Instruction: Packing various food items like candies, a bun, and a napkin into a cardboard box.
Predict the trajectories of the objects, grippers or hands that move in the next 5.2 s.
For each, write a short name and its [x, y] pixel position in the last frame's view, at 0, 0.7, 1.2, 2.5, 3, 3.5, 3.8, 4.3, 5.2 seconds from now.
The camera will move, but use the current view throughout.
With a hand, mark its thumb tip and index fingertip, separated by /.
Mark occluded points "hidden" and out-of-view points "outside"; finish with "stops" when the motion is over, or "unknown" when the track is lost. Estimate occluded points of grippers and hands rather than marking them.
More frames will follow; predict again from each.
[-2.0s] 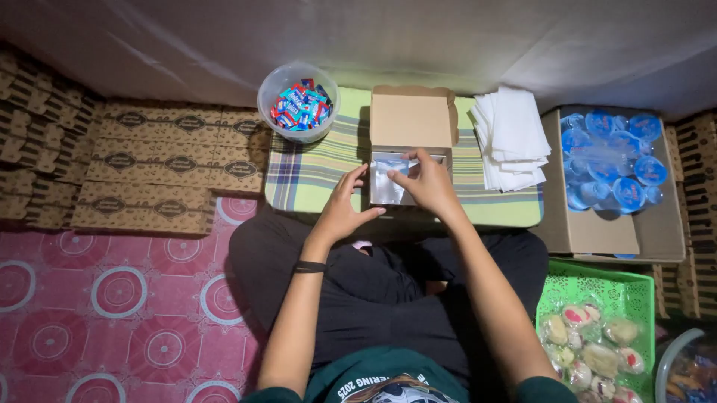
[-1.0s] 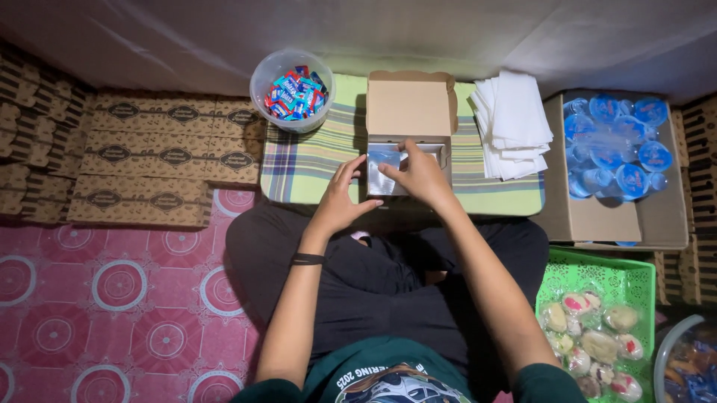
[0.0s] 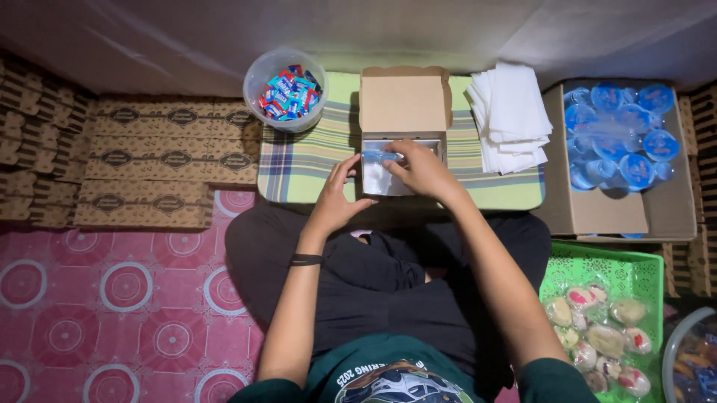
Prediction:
right hand: [387, 168]/[384, 152] [439, 167]/[435, 156] [602, 202]/[601, 192] [544, 138]/[546, 131] [403, 148]/[393, 147] [410, 151]/[404, 153] [411, 147]/[404, 149] [413, 150]/[409, 155] [429, 151]/[426, 151]

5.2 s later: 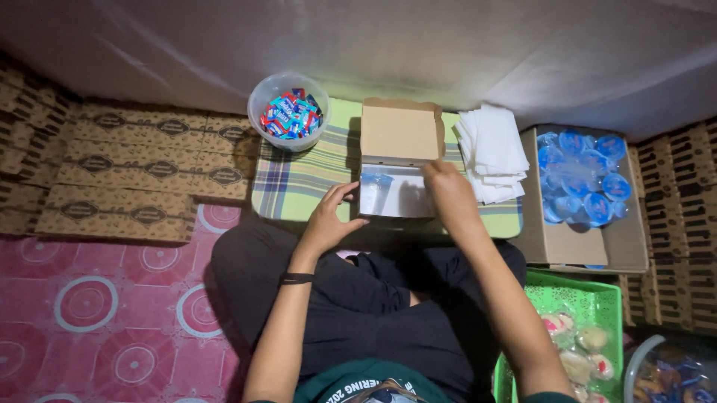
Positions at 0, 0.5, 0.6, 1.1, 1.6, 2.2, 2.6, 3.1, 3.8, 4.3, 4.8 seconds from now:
left hand: [365, 226]/[360, 184] [364, 225]/[359, 183] [363, 225]/[358, 183] [364, 226]/[358, 184] [364, 225]/[357, 186] [364, 225]/[354, 185] [366, 224]/[356, 185] [367, 224]/[356, 184] [359, 202]/[356, 182] stops
right hand: [428, 176]/[425, 176] [438, 195]/[434, 185] [421, 195]/[414, 181] [410, 183]/[404, 179] [438, 192]/[437, 181] [430, 196]/[432, 180] [433, 197]/[433, 182] [435, 198]/[434, 182] [439, 196]/[440, 182] [466, 197]/[464, 193] [455, 199]/[454, 197]

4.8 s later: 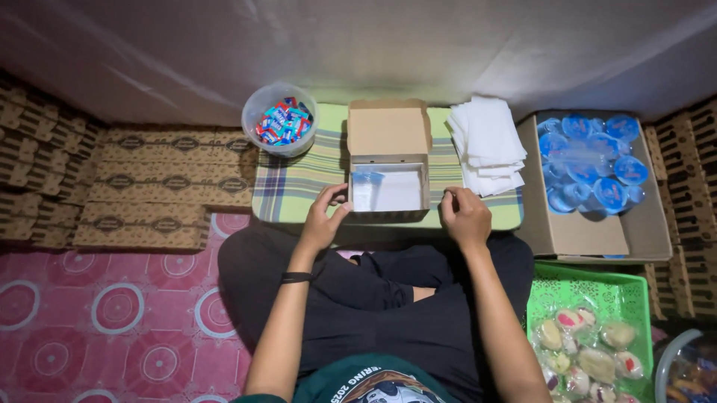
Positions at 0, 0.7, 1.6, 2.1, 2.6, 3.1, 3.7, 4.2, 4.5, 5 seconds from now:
small blue wrapped candy: hidden hidden hidden [372, 186] [392, 165] [375, 164] [368, 166] stops
left hand: [350, 205]/[348, 186] [327, 192]/[330, 180] [296, 119]/[296, 117] [367, 197]/[372, 177] [344, 187]/[342, 173] [341, 196]/[343, 191] [341, 196]/[340, 191] [341, 196]/[341, 190] [341, 195]/[343, 189] [365, 207]/[348, 175]
right hand: [448, 194]/[447, 192] [448, 194]/[448, 192] [452, 189]/[452, 188] [385, 203]/[380, 192] [403, 162]/[397, 156] [378, 160]/[374, 165] [373, 156]/[374, 168] [370, 154]/[373, 167] [417, 161]/[408, 157] [413, 197]/[425, 179]

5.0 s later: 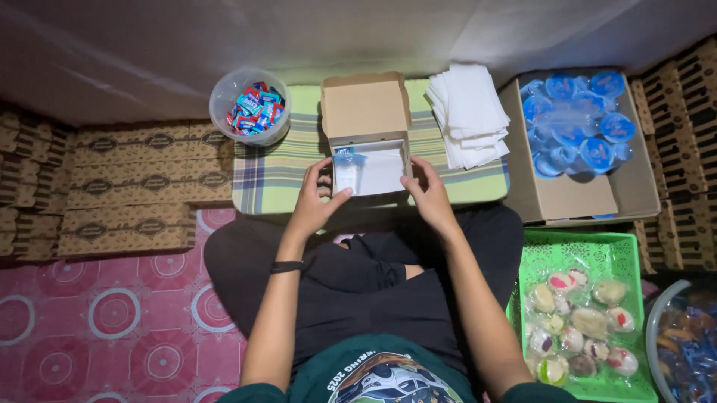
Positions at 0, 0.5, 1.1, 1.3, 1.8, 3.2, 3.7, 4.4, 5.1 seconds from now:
wrapped pink and white steamed cake: [561, 282] [561, 282] [561, 282] [561, 282] [561, 282] [401, 175] [404, 177] [392, 194] [380, 182]
left hand: [350, 191]/[330, 160] [358, 200]/[357, 164] [355, 196]/[343, 166] [355, 197]/[343, 161] [355, 197]/[339, 163] [403, 207]/[381, 155] [412, 212]/[383, 163] [393, 235]/[396, 169] [385, 201]/[385, 166]
right hand: [399, 177]/[409, 158] [407, 178]/[415, 166] [403, 177]/[411, 163] [401, 179]/[409, 164] [583, 249]/[586, 247] [415, 192]/[407, 161] [427, 166]/[396, 155] [387, 160]/[373, 181] [392, 211]/[387, 169]

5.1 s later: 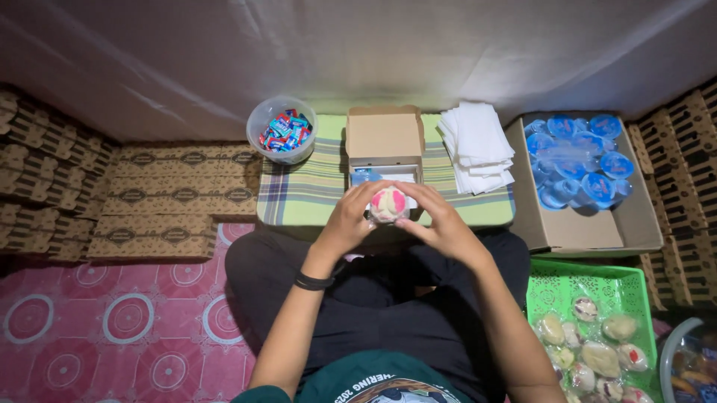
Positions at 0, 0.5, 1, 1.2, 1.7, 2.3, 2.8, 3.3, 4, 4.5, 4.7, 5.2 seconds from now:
wrapped pink and white steamed cake: [389, 205] [399, 203] [399, 182] [401, 171] [407, 185] [404, 188] [395, 187] [390, 198] stops
left hand: [391, 216]/[392, 182] [395, 234]/[400, 179] [393, 202]/[400, 162] [400, 192]/[395, 154] [401, 204]/[403, 166] [380, 197]/[392, 179] [375, 205]/[385, 184] [378, 204]/[387, 192] [356, 200]/[368, 190] [349, 197]/[356, 192] [352, 197]/[357, 191] [351, 195]/[347, 176]
right hand: [398, 224]/[394, 184] [412, 217]/[407, 183] [412, 194]/[413, 163] [408, 190]/[415, 152] [389, 211]/[406, 158] [387, 211]/[397, 175] [390, 207]/[388, 170] [399, 211]/[391, 184] [393, 211]/[389, 198] [392, 200]/[390, 190] [390, 205]/[387, 197] [400, 197]/[391, 184]

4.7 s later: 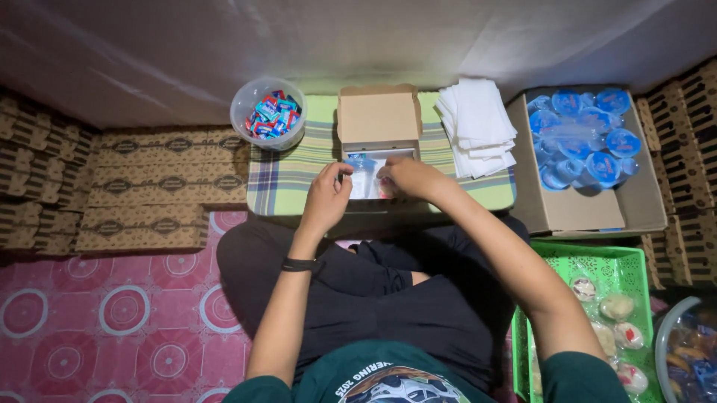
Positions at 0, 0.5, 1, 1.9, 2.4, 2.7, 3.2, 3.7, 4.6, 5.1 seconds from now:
vanilla bun in blue and clear packet: hidden hidden hidden hidden [715, 335] outside [433, 200] [368, 181] [384, 169] [392, 173]
left hand: [347, 181]/[353, 174] [346, 179]/[342, 159] [337, 178]/[339, 172] [324, 183]/[322, 178] [321, 185]/[323, 175] [326, 187]/[328, 181] [432, 218]/[414, 182] [354, 179]/[351, 164] [352, 171]/[343, 147] [375, 168]/[366, 153]
right hand: [388, 188]/[384, 179] [397, 180]/[389, 166] [510, 190]/[501, 183] [714, 332]/outside [691, 325]/outside outside [436, 221]/[434, 226] [391, 180]/[394, 174] [406, 171]/[412, 154] [417, 170]/[423, 166]

